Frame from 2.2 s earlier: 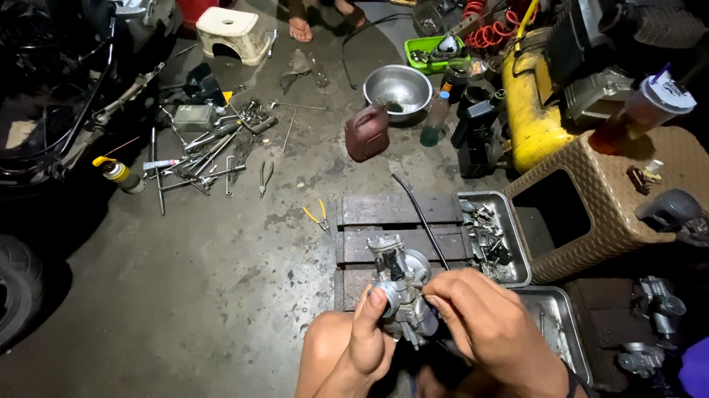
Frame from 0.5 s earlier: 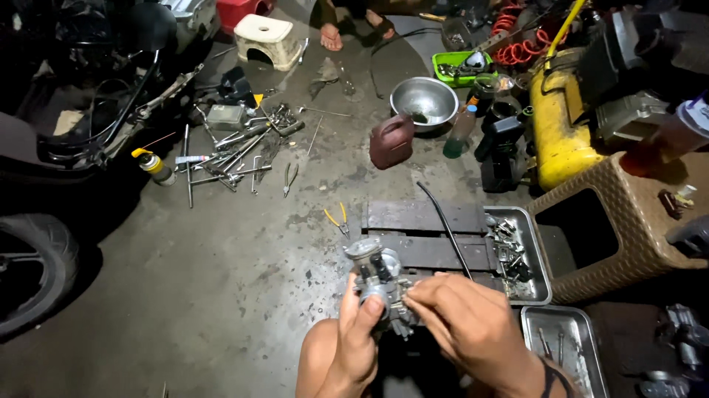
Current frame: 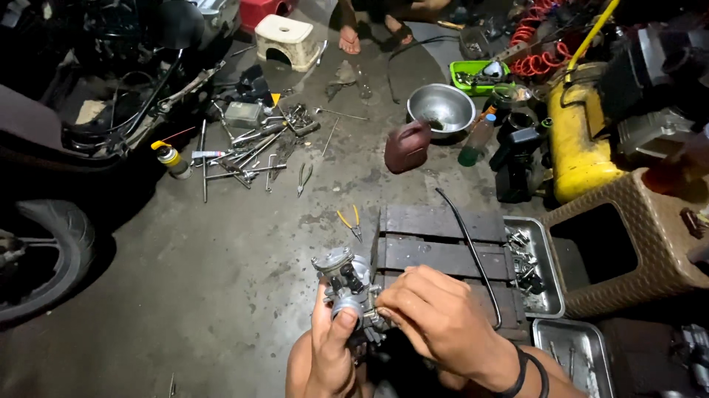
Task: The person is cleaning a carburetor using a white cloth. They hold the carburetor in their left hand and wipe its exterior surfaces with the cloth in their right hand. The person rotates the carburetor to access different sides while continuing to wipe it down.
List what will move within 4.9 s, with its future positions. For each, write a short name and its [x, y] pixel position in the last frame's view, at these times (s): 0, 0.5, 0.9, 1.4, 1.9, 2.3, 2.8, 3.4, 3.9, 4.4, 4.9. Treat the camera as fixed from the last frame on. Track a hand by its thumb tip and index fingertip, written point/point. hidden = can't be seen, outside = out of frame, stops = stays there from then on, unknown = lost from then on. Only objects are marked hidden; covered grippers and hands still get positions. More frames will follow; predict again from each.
silver metal carburetor: [350, 296] [342, 288] [353, 281] [359, 281] [365, 274] [367, 271] [370, 274] [377, 274] [378, 275] [387, 277] [394, 274]
thin brass-colored pick: [371, 312] [360, 304] [374, 293] hidden hidden hidden hidden hidden hidden hidden hidden
left hand: [350, 310]/[353, 271] [343, 302]/[344, 265] [355, 292]/[350, 254] [361, 292]/[358, 255] [367, 283]/[363, 250] [368, 281]/[364, 248] [369, 284]/[370, 254] [373, 284]/[376, 250] [371, 285]/[376, 254] [381, 287]/[387, 253] [376, 276]/[399, 265]
right hand: [382, 306]/[380, 306] [372, 300]/[378, 300] [382, 287]/[389, 291] [390, 287]/[395, 292] [396, 280]/[399, 283] [398, 276]/[400, 282] [399, 282]/[400, 287] [413, 278]/[414, 286] [409, 293]/[413, 295] [421, 289]/[420, 294] [433, 280]/[435, 285]

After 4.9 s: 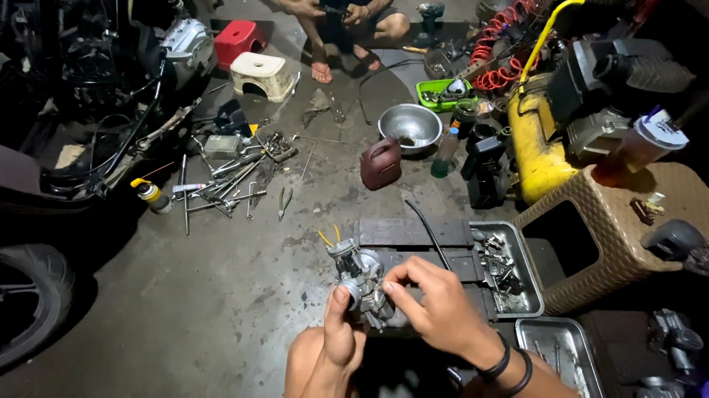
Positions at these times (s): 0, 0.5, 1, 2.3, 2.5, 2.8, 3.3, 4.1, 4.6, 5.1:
left hand: [343, 287]/[366, 276] [349, 289]/[361, 274] [349, 289]/[366, 278] [342, 282]/[374, 277] [347, 284]/[377, 273] [348, 285]/[377, 274] [351, 286]/[372, 279] [358, 288]/[372, 275] stops
right hand: [388, 283]/[392, 289] [384, 292]/[389, 295] [390, 291]/[395, 296] [381, 298]/[380, 292] [386, 290]/[387, 287] [385, 294]/[390, 295] [388, 289]/[396, 295] [395, 285]/[400, 291] [392, 292]/[399, 299] [390, 295]/[398, 300]

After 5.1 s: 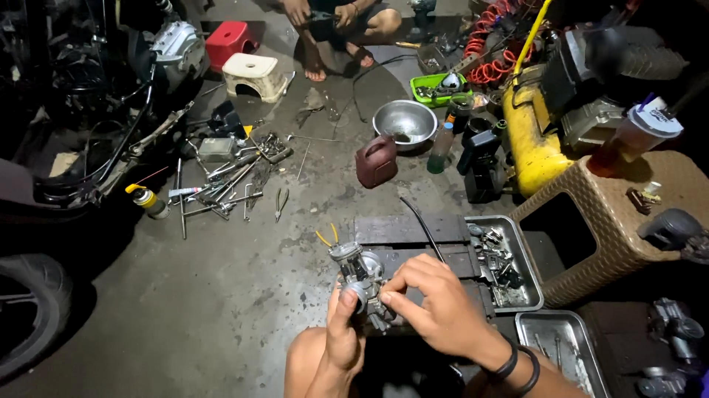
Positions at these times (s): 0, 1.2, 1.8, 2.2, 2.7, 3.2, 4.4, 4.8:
silver metal carburetor: [360, 285] [358, 283] [363, 285] [366, 285] [375, 285] [406, 291] [402, 288] [403, 286]
left hand: [351, 291]/[360, 269] [356, 292]/[352, 259] [364, 292]/[359, 260] [363, 295]/[361, 261] [358, 283]/[384, 270] [390, 291]/[398, 275] [396, 294]/[394, 266] [398, 292]/[397, 267]
right hand: [382, 297]/[390, 301] [384, 291]/[390, 292] [389, 289]/[395, 292] [390, 291]/[396, 297] [431, 274]/[435, 284] [439, 294]/[440, 293] [429, 299]/[438, 310] [434, 296]/[438, 304]

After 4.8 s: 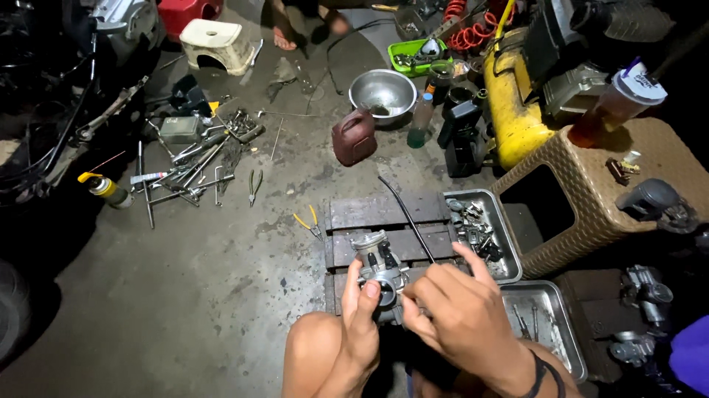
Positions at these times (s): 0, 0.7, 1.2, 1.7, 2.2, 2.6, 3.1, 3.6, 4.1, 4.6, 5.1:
silver metal carburetor: [380, 276] [380, 277] [387, 283] [370, 286] [368, 286] [376, 286] [383, 285] [381, 284] [380, 282] [375, 280] [369, 279]
thin brass-colored pick: hidden hidden hidden [404, 303] [395, 299] [388, 306] [379, 304] [388, 304] stops
left hand: [374, 284]/[374, 255] [374, 283]/[365, 253] [349, 272]/[399, 259] [322, 275]/[395, 251] [323, 274]/[396, 253] [333, 276]/[392, 255] [347, 272]/[392, 262] [345, 271]/[390, 263] [345, 271]/[390, 264] [345, 277]/[381, 266] [346, 280]/[362, 262]
right hand: [411, 291]/[416, 300] [407, 292]/[411, 298] [436, 268]/[437, 277] [414, 301]/[418, 301] [404, 302]/[410, 301] [401, 306]/[406, 307] [401, 302]/[404, 301] [403, 308]/[401, 307] [403, 307]/[397, 305] [402, 304]/[406, 305] [403, 301]/[408, 307]

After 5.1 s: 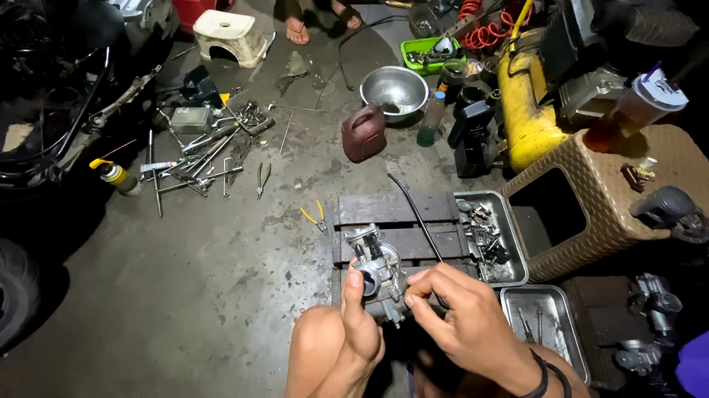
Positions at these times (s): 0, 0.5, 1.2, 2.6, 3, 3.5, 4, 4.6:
silver metal carburetor: [377, 274] [369, 270] [370, 279] [375, 282] [378, 284] [376, 291] [387, 306] [389, 310]
thin brass-colored pick: [400, 295] [397, 300] [394, 308] [424, 302] [428, 298] [432, 294] [424, 308] [420, 309]
left hand: [354, 274]/[370, 257] [332, 266]/[376, 249] [324, 270]/[389, 245] [333, 266]/[409, 254] [337, 267]/[411, 254] [337, 274]/[416, 262] [343, 296]/[402, 263] [344, 311]/[400, 263]
right hand: [412, 297]/[417, 303] [433, 288]/[436, 293] [407, 311]/[404, 303] [434, 299]/[432, 293] [408, 312]/[409, 308] [446, 300]/[441, 291] [435, 307]/[434, 305] [430, 320]/[428, 310]

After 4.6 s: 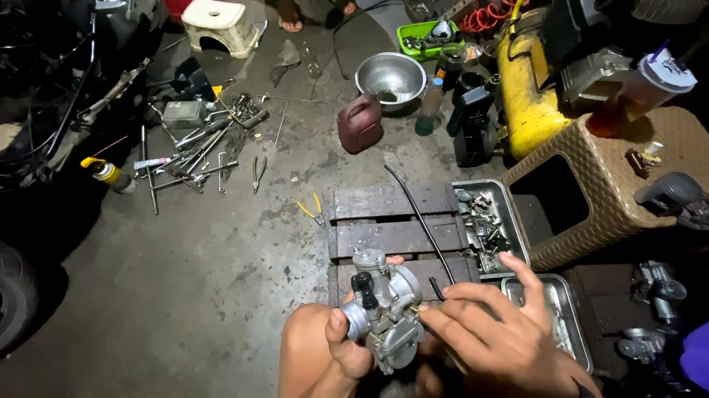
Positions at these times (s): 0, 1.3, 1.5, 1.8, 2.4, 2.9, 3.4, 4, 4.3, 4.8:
silver metal carburetor: [383, 310] [379, 297] [382, 294] [383, 288] [358, 265] [363, 259] [368, 263] stops
thin brass-colored pick: [414, 310] [464, 299] [449, 289] [429, 275] [389, 248] [379, 243] [368, 233] [376, 236] [379, 236] [384, 240]
left hand: [336, 313]/[395, 261] [334, 281]/[409, 261] [336, 280]/[410, 259] [338, 289]/[392, 250] [310, 270]/[357, 224] [318, 261]/[365, 226] [334, 274]/[360, 248] [345, 271]/[354, 249] [346, 271]/[341, 249] [347, 270]/[344, 243]
right hand: [425, 322]/[422, 310] [474, 299]/[477, 296] [476, 280]/[467, 275] [460, 253]/[444, 241] [407, 259]/[406, 251] [395, 244]/[393, 241] [387, 238]/[384, 233] [388, 243]/[387, 235] [389, 242]/[388, 235] [395, 239]/[396, 240]

